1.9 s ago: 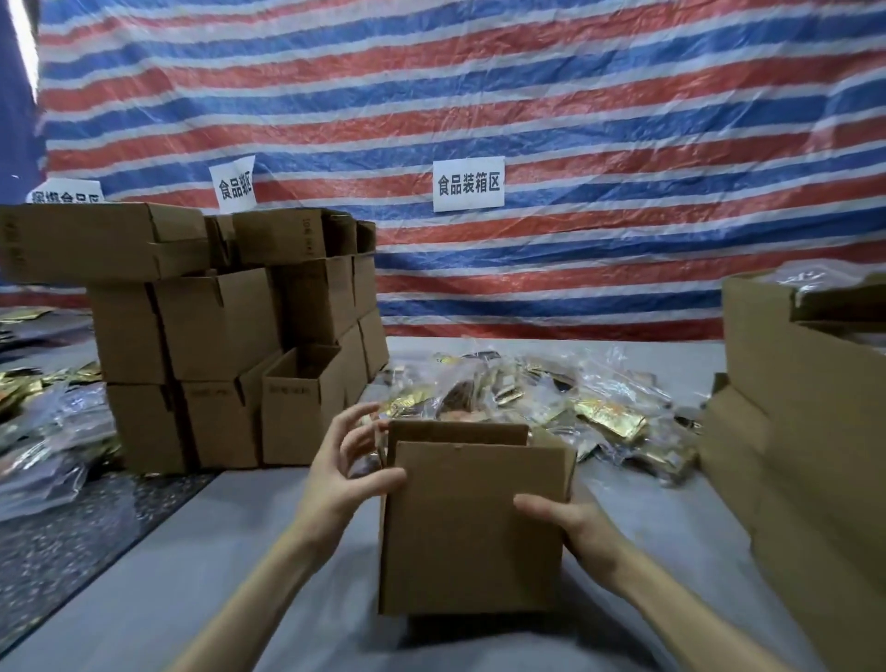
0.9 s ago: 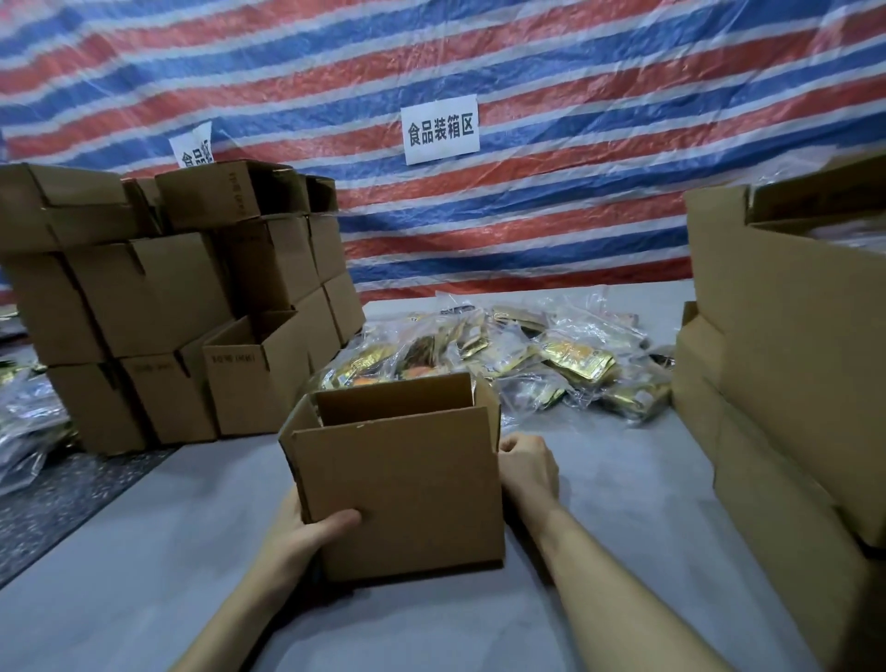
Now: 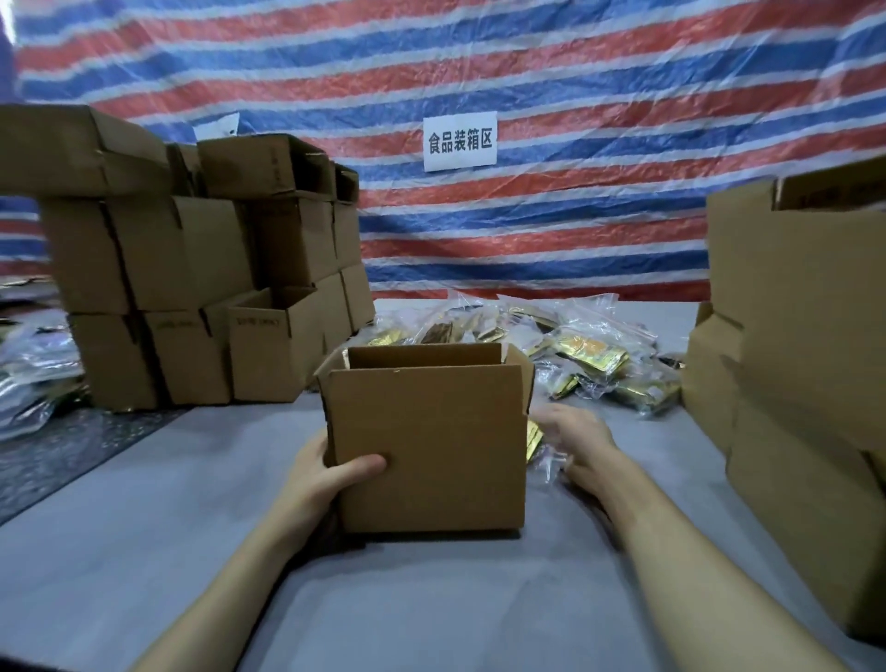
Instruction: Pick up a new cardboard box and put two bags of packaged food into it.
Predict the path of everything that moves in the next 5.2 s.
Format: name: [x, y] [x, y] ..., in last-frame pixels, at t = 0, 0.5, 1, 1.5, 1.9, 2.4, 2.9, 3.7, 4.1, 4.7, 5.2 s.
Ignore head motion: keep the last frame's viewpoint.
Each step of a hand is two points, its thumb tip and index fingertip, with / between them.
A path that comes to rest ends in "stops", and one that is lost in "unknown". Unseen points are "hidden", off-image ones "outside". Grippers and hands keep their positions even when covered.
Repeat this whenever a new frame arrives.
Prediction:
open cardboard box: [429, 441] [437, 448] [439, 455] [445, 456] [446, 459] [445, 458] [447, 458] [448, 461] [447, 457] [451, 463] [424, 440]
clear bag with gold food packet: [540, 443] [535, 364] [559, 336] [496, 194] [466, 229] [414, 266] [424, 352] [491, 378] hidden hidden hidden
left hand: [387, 466]/[378, 425] [382, 465]/[381, 421] [384, 472]/[388, 428] [386, 475]/[390, 430] [387, 475]/[392, 432] [386, 476]/[391, 433] [386, 474]/[392, 431] [387, 487]/[389, 432] [389, 482]/[391, 432] [392, 486]/[391, 437] [381, 460]/[377, 416]
right hand: [531, 419]/[532, 409] [558, 332]/[553, 327] [566, 221]/[561, 223] [547, 31]/[532, 37] [506, 76]/[490, 73] [434, 135]/[423, 137] [461, 326]/[459, 335] [487, 371]/[475, 367] [426, 335]/[453, 370] [401, 356]/[429, 391] [549, 283]/[522, 316]

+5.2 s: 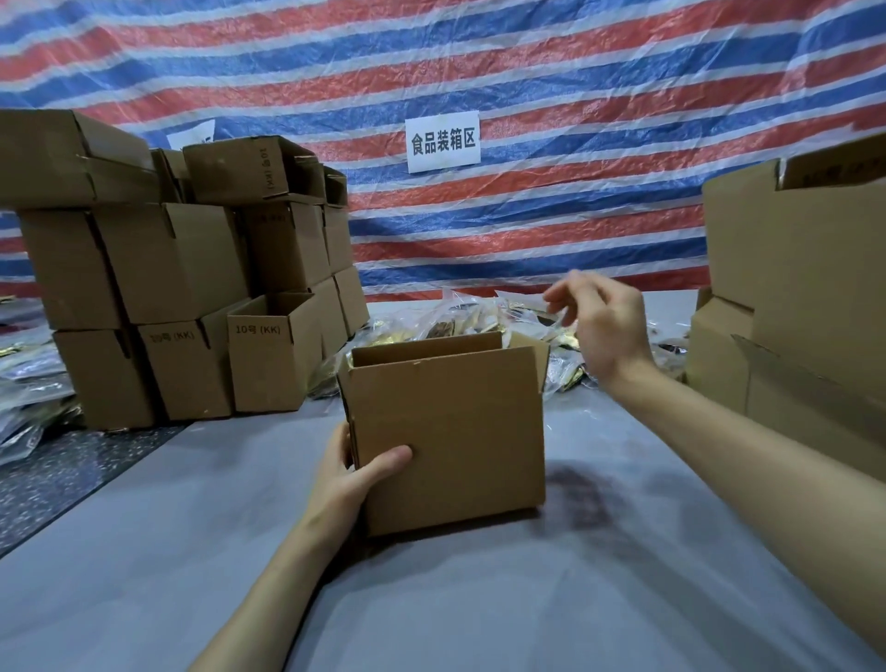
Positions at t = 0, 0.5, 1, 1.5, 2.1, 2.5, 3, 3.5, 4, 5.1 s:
open cardboard box: [448, 436] [435, 428] [439, 425] [445, 440] [446, 438] [453, 438] [463, 441] [466, 441] [468, 444] [485, 456]
clear bag with gold food packet: hidden [538, 378] [549, 384] [600, 414] [630, 428] [599, 407] [620, 426] [601, 354] [589, 244] [450, 290]
left hand: [409, 459]/[395, 416] [407, 448]/[376, 404] [413, 456]/[383, 409] [402, 460]/[386, 414] [404, 466]/[391, 421] [408, 466]/[397, 420] [418, 465]/[401, 417] [419, 466]/[401, 409] [422, 470]/[403, 409] [430, 485]/[409, 415]
right hand: [566, 272]/[541, 305] [551, 387]/[542, 378] [559, 407]/[557, 413] [644, 404]/[642, 420] [554, 500]/[570, 480] [623, 403]/[626, 420] [585, 445]/[600, 456] [611, 257]/[604, 269] [594, 111]/[594, 114] [436, 195]/[444, 209]

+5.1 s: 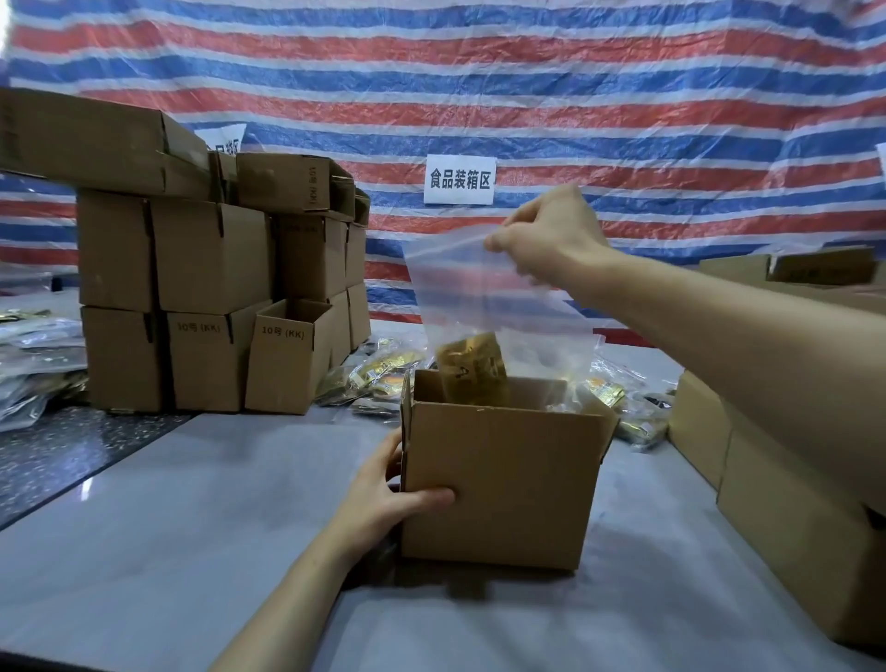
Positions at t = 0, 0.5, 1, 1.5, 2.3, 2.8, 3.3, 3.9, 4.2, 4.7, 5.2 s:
clear bag with gold food packet: [496, 326] [486, 353] [504, 356] [515, 379] [496, 366] [476, 379] [491, 389] [527, 410] hidden hidden hidden
left hand: [453, 498]/[431, 433] [450, 497]/[430, 440] [447, 509]/[429, 444] [450, 515]/[432, 441] [450, 515]/[439, 452] [454, 509]/[438, 449] [452, 510]/[438, 452] [454, 509]/[439, 448] [453, 509]/[438, 448] [451, 504]/[438, 446] [451, 488]/[452, 477]
right hand: [494, 243]/[499, 256] [489, 302]/[494, 309] [525, 298]/[526, 306] [520, 362]/[517, 405] [509, 326]/[534, 360] [485, 376]/[501, 398] [505, 370]/[508, 401] [521, 397]/[512, 394] [474, 387]/[484, 405] [488, 373]/[507, 422] [602, 517]/[614, 453]

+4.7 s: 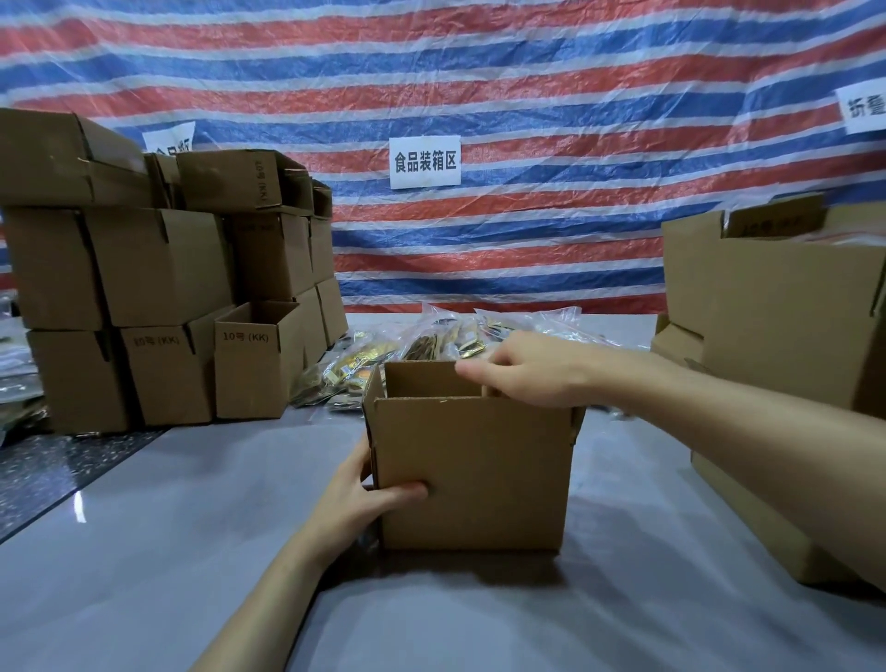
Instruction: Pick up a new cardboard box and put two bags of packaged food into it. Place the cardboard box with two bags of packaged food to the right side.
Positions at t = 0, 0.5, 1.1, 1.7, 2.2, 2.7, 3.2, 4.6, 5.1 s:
open cardboard box: [472, 466] [492, 464] [759, 335] hidden hidden outside [883, 122] [872, 161] [819, 180]
open cardboard box with bagged food: [775, 219] [775, 219] [775, 219] [775, 219] [775, 219] [775, 219] [772, 225] [695, 246] [640, 269]
left hand: [421, 494]/[409, 436] [424, 477]/[426, 466] [538, 369]/[541, 354] outside/[860, 59] outside [876, 144]/[793, 172] [781, 258]/[760, 250] [720, 186]/[723, 201] [647, 183]/[654, 193]
right hand: [445, 359]/[473, 406] [567, 492]/[579, 425] [799, 379]/[867, 193] unknown

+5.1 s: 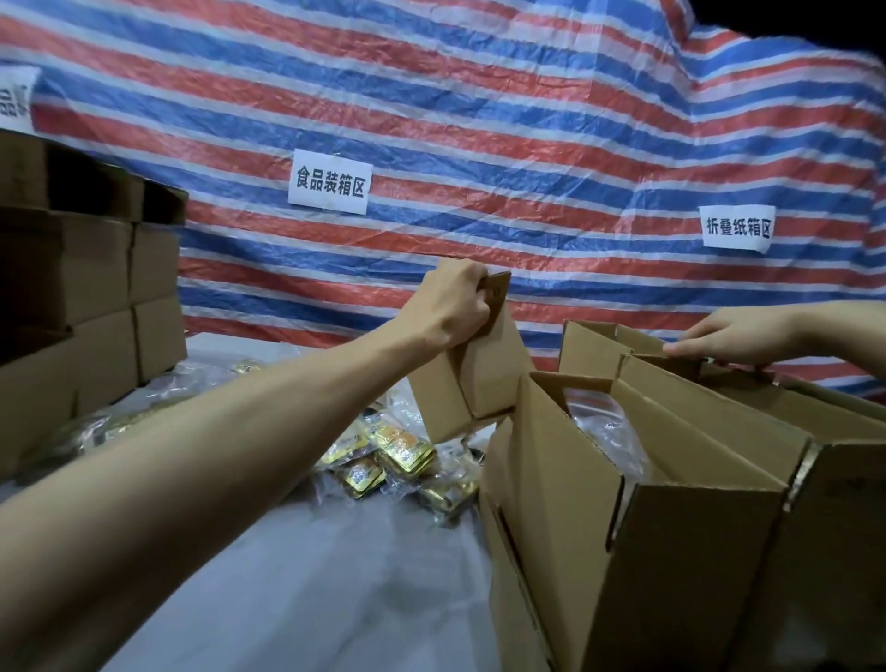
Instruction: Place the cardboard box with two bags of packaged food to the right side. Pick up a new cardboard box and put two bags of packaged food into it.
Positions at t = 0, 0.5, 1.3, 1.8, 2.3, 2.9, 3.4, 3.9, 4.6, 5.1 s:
open cardboard box with bagged food: [471, 371] [466, 424] [418, 523] [463, 604] [497, 618] [499, 573] stops
open cardboard box: [30, 395] [30, 395] [30, 395] [30, 395] [30, 395] [30, 395] [30, 395] outside outside [49, 539]
clear bag with several gold food packets: hidden hidden hidden [200, 491] [200, 491] [200, 491] [200, 491] [200, 491] [198, 488] [233, 492]
left hand: [474, 287]/[476, 303] [477, 345]/[474, 354] [416, 459]/[406, 473] [469, 638]/[465, 637] [463, 598]/[400, 524] [165, 492]/[155, 455] outside outside outside outside
right hand: [657, 345]/[662, 363] [660, 345]/[663, 367] [643, 298]/[653, 295] [539, 291]/[553, 302] [385, 345]/[411, 358] [145, 407]/[175, 368] [191, 537]/[195, 520] [195, 531]/[224, 489] [219, 530]/[235, 494] [249, 545]/[236, 532]

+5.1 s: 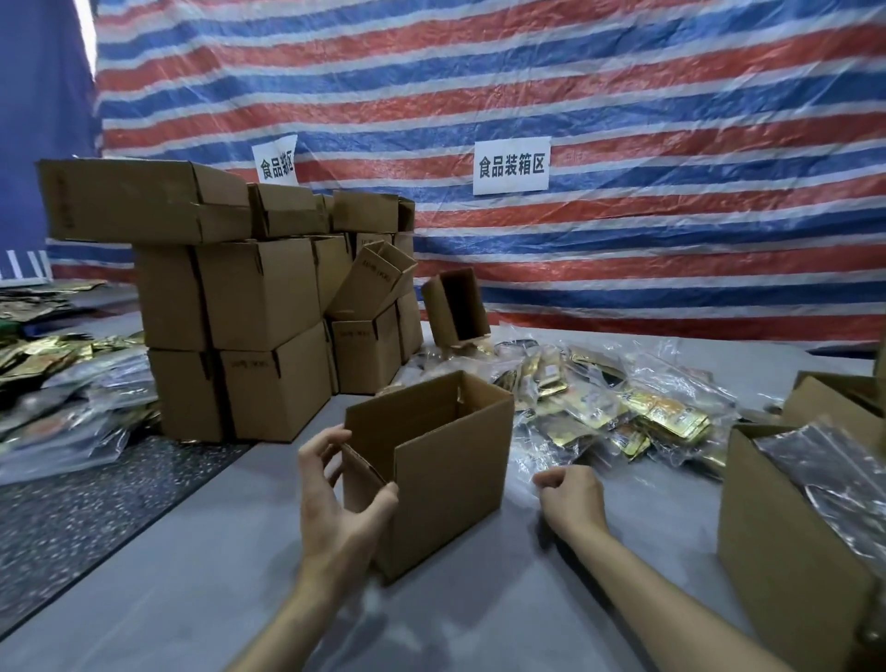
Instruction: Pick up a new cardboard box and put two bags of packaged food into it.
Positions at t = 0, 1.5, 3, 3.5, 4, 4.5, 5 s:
open cardboard box: [429, 468] [474, 475] [536, 516] [545, 516] [546, 516] [553, 518] [555, 521]
clear bag with several gold food packets: [543, 443] [615, 490] [579, 312] [563, 402] [537, 472] [539, 449] [549, 477]
left hand: [394, 490]/[353, 432] [410, 481]/[419, 454] [488, 561]/[469, 476] [488, 552]/[471, 482] [490, 552]/[472, 479] stops
right hand: [551, 491]/[534, 480] [610, 482]/[614, 478] [653, 158]/[632, 165] [622, 308]/[603, 313] [579, 417]/[587, 445] [603, 416]/[611, 438] [580, 456]/[556, 456]

